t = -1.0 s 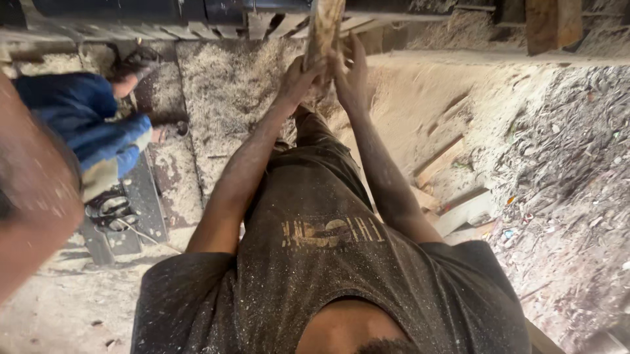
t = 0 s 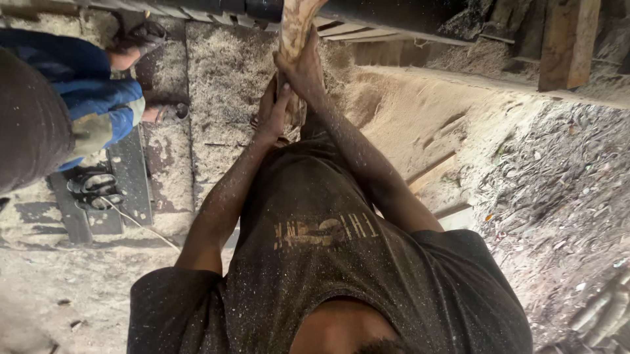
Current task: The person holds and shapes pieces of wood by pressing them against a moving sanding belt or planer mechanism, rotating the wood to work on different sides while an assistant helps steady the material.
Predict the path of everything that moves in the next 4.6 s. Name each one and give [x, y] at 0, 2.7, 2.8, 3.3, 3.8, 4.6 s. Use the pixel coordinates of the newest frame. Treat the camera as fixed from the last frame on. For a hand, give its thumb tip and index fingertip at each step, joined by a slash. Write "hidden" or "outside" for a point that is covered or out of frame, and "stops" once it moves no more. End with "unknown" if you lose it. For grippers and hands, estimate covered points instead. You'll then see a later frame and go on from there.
rough bark-edged wood piece: [297, 31] outside outside hidden hidden hidden
wide plank with orange end: hidden [438, 74] [415, 75] [334, 97] [318, 84] [296, 49]
left hand: [286, 86]/[282, 74] [313, 108]/[310, 99] [325, 100]/[323, 88] [323, 124]/[312, 100] [309, 126]/[292, 106] [282, 58]/[269, 49]
right hand: [276, 52]/[313, 26] [445, 56]/[471, 71] [413, 66]/[446, 79] [331, 115]/[349, 95] [318, 110]/[332, 93] [304, 40]/[324, 20]

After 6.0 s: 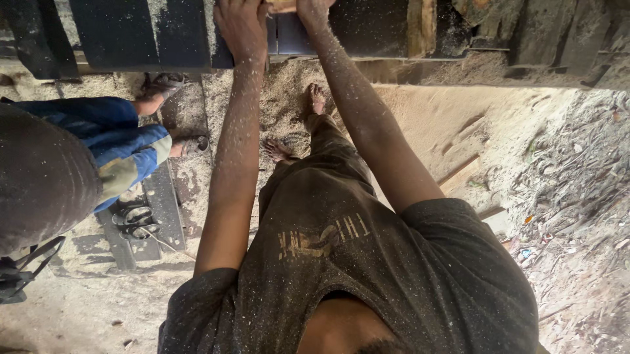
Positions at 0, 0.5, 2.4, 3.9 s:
narrow brown wood slat: [421, 28] hidden [284, 57] hidden
left hand: [267, 3]/outside [315, 103]/[312, 96] [296, 104]/[278, 86] [285, 18]/[272, 15]

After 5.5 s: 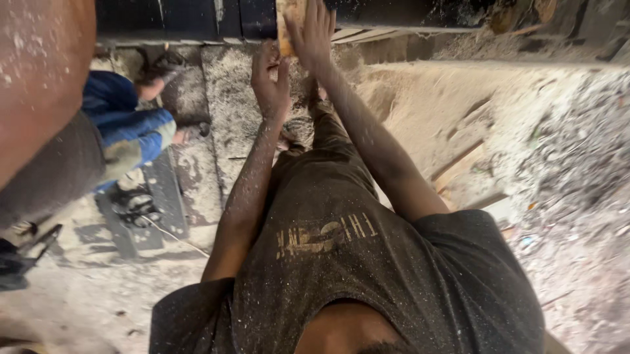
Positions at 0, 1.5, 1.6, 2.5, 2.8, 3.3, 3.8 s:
orange-tinted wood piece: [289, 26] outside outside hidden hidden hidden hidden
thick yellowish plank: hidden hidden hidden [308, 119] [308, 119] [291, 113] [297, 118]
left hand: [285, 57]/[258, 41] [311, 136]/[306, 133] [318, 130]/[314, 128] [300, 155]/[297, 148] [303, 151]/[286, 136] [284, 128]/[273, 111] [290, 136]/[278, 119]
right hand: [293, 23]/outside [404, 7]/outside unknown

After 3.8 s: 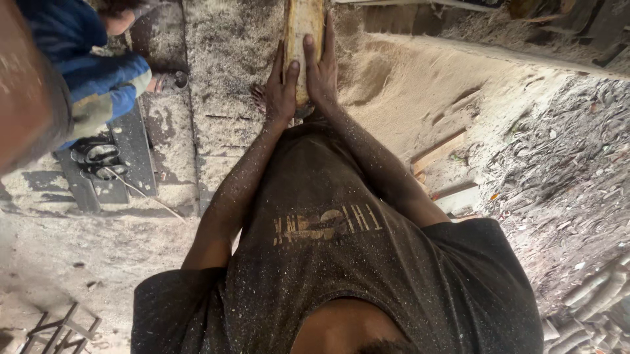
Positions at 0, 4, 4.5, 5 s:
left hand: [295, 65]/[281, 44] [262, 91]/[264, 87] [263, 88]/[264, 83] [316, 68]/[312, 57]

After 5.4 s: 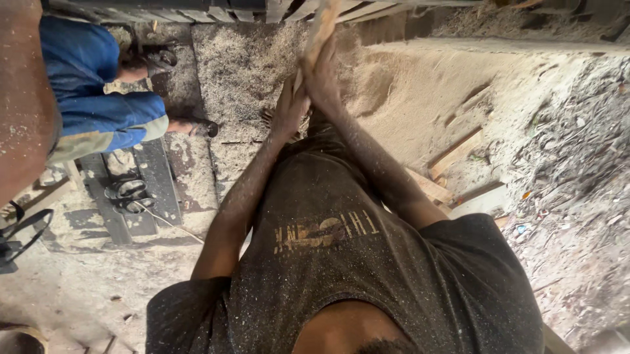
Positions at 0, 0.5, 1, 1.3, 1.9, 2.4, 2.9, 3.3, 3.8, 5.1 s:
thin wood strip: [320, 34] [268, 8] outside outside hidden hidden hidden hidden hidden hidden
yellow plank with rounded end: hidden hidden outside outside outside outside [317, 51] [264, 57] [251, 36] outside
left hand: [303, 88]/[306, 75] [269, 39]/[268, 32] [285, 16]/[251, 5] [283, 21]/[269, 14] outside [319, 10]/[307, 14] [300, 92]/[296, 84] [265, 90]/[264, 83] [248, 54]/[254, 51] outside
right hand: [300, 51]/[337, 33] [259, 4]/outside outside [266, 5]/outside outside outside [311, 54]/[343, 33] [268, 57]/[291, 30] [255, 21]/outside unknown

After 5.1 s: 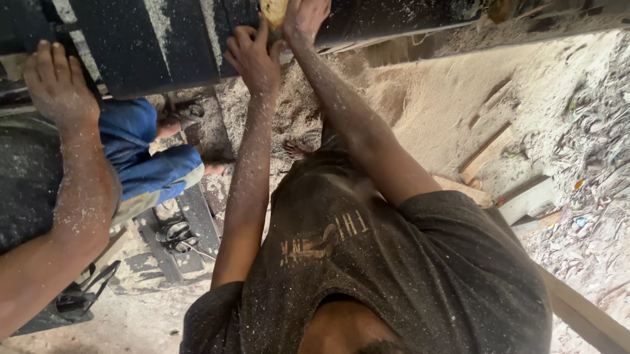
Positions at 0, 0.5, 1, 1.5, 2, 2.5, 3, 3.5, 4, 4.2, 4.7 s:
yellow plank with rounded end: [275, 14] [242, 9] stops
long timber with dark bark edge: hidden hidden [451, 21] [346, 97] [338, 104] [315, 96] stops
left hand: [283, 41]/[263, 14] [270, 106]/[261, 94] [293, 157]/[289, 146] [313, 134]/[302, 119] [313, 169]/[301, 152] [313, 157]/[299, 143] [312, 159]/[302, 146] [312, 156]/[299, 145] stops

